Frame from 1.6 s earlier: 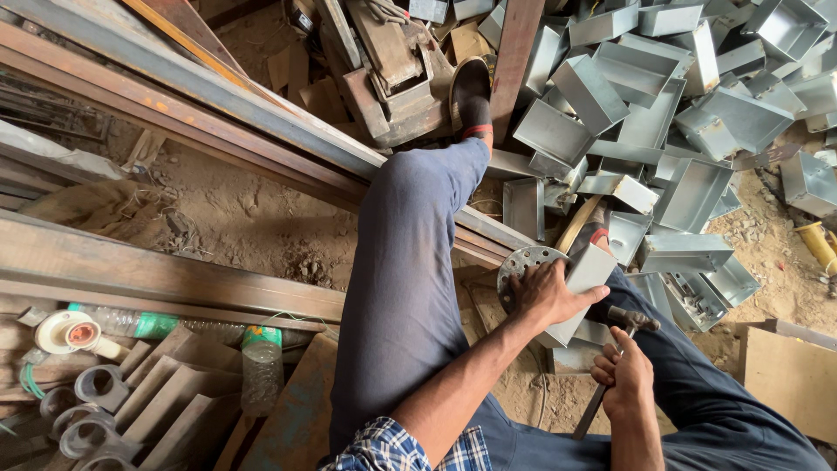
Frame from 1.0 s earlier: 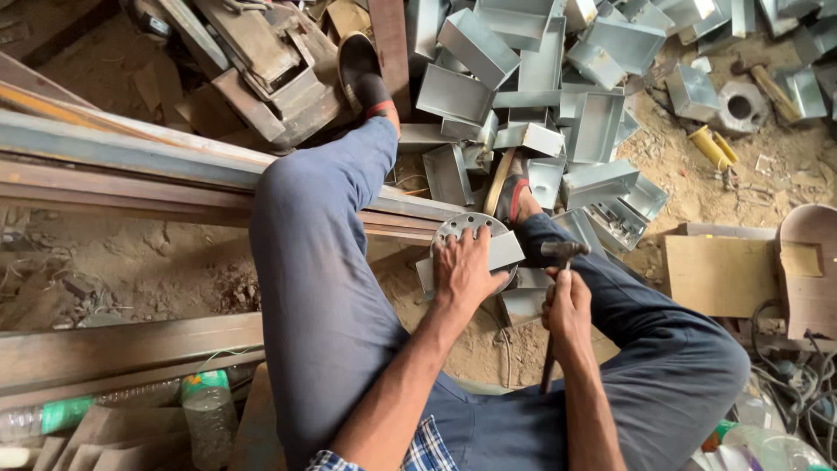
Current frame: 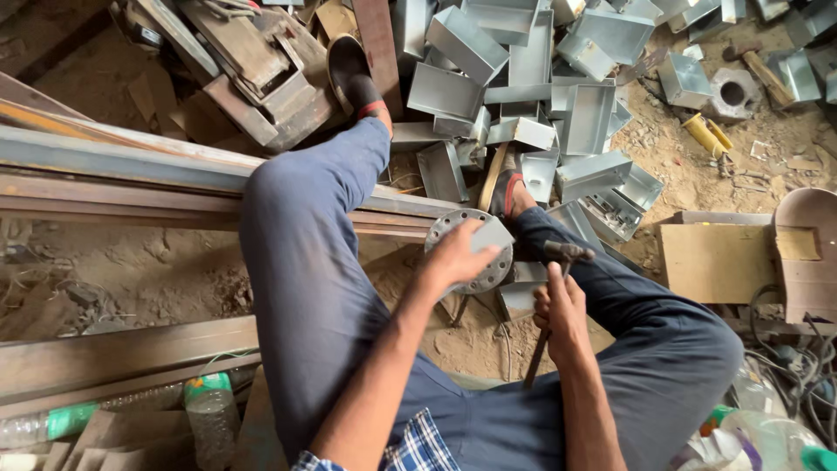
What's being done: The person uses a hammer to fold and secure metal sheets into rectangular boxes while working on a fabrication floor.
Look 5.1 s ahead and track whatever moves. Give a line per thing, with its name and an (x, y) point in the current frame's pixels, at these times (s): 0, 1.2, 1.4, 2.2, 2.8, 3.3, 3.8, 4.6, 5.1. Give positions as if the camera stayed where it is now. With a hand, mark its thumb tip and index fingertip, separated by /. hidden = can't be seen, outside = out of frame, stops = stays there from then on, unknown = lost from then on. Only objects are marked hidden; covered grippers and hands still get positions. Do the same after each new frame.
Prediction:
folded sheet metal box: (484, 243) (468, 192) (460, 204) (473, 210) (483, 222) (478, 225) (482, 212) (487, 221) (507, 218)
small dark hammer: (552, 304) (537, 297) (533, 300) (538, 301) (531, 189) (480, 191) (492, 182) (494, 187) (531, 187)
left hand: (500, 249)/(484, 224) (488, 226)/(435, 175) (482, 226)/(439, 175) (490, 235)/(449, 180) (495, 261)/(458, 191) (494, 266)/(459, 192) (497, 256)/(468, 191) (504, 258)/(475, 195) (516, 259)/(482, 188)
right hand: (554, 266)/(547, 282) (540, 262)/(532, 275) (534, 265)/(530, 279) (538, 275)/(540, 269) (527, 196)/(528, 172) (481, 194)/(485, 184) (492, 198)/(484, 173) (497, 203)/(484, 175) (525, 198)/(521, 178)

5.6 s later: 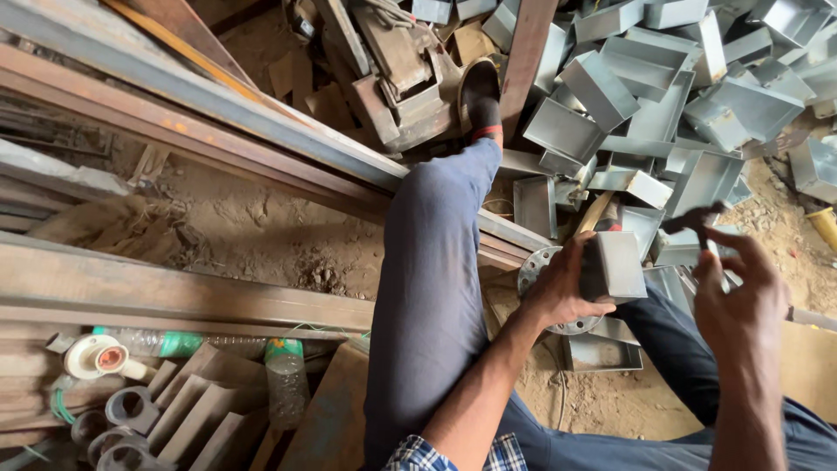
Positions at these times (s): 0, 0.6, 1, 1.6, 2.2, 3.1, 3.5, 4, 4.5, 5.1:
small dark hammer: (705, 251) (635, 328) (596, 375) (575, 364) stops
right hand: (701, 256)/(704, 238) (628, 317)/(628, 313) (577, 364)/(582, 374) (565, 358)/(574, 367) (563, 364)/(575, 378) stops

